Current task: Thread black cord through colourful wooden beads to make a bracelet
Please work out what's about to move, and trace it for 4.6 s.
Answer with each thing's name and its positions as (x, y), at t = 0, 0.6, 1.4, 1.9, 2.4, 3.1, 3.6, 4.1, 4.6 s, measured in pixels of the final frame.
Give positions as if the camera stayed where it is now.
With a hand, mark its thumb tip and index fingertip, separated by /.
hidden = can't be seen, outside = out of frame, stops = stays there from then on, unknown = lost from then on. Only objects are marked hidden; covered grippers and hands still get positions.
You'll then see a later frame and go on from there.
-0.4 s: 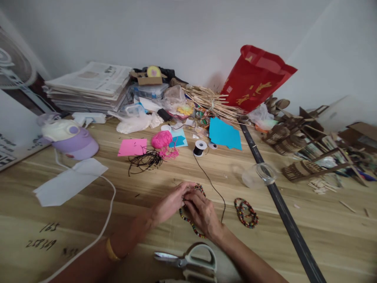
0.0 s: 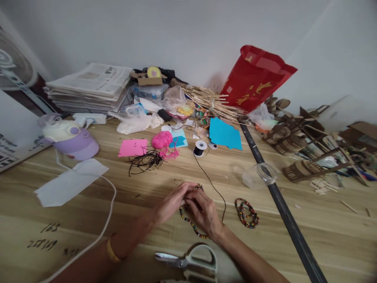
left hand: (188, 186)/(197, 187) (189, 199)/(189, 196) (187, 200)/(185, 199) (187, 196)/(184, 193) (189, 195)/(185, 192) (188, 200)/(185, 196) (188, 202)/(186, 198) stops
right hand: (188, 200)/(184, 201) (191, 199)/(187, 201) (188, 202)/(190, 200) (191, 196)/(192, 200) (188, 198)/(190, 199) (193, 203)/(191, 208) stops

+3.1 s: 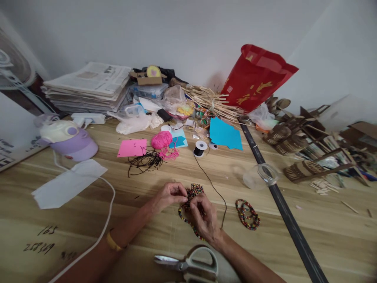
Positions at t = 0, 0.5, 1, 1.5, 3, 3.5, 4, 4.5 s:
left hand: (189, 201)/(185, 197) (188, 204)/(186, 199) (187, 203)/(188, 199) (188, 204)/(187, 200) (187, 207)/(185, 203) (189, 207)/(187, 207) (189, 203)/(186, 205) (188, 200)/(187, 202)

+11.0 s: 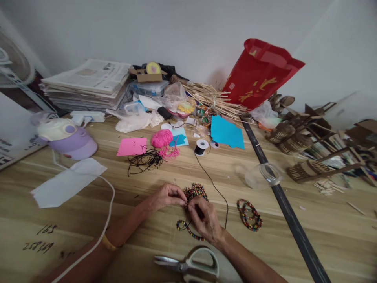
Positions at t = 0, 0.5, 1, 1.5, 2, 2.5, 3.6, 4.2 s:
left hand: (186, 206)/(186, 203) (186, 207)/(186, 203) (187, 208)/(186, 204) (186, 207)/(186, 203) (186, 210)/(185, 203) (186, 212)/(184, 208) (186, 208)/(186, 206) (186, 208)/(187, 212)

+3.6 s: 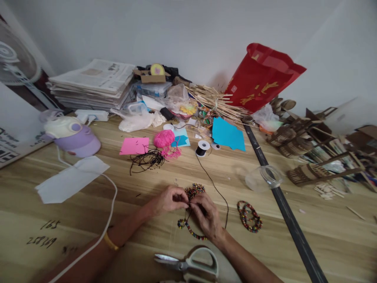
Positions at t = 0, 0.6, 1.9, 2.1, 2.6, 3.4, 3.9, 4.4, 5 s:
right hand: (193, 205)/(190, 207) (194, 202)/(191, 206) (192, 205)/(191, 209) (192, 205)/(191, 209) (192, 205)/(190, 209) (189, 207)/(189, 208) (189, 214)/(192, 218) (189, 210)/(190, 210) (192, 204)/(189, 206)

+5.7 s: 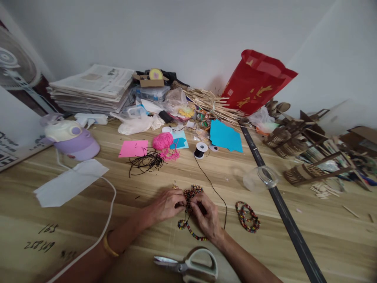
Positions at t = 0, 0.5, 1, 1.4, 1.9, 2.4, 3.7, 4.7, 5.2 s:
left hand: (184, 205)/(185, 208) (187, 208)/(188, 209) (186, 201)/(186, 200) (187, 203)/(187, 199) (187, 204)/(187, 201) (187, 203)/(187, 201) (188, 209)/(185, 208) (188, 206)/(184, 205) (188, 205)/(185, 204)
right hand: (193, 203)/(191, 207) (193, 203)/(191, 207) (193, 203)/(191, 207) (192, 204)/(191, 208) (192, 204)/(190, 209) (192, 204)/(190, 209) (189, 211)/(189, 212) (190, 208)/(189, 210) (190, 205)/(188, 207)

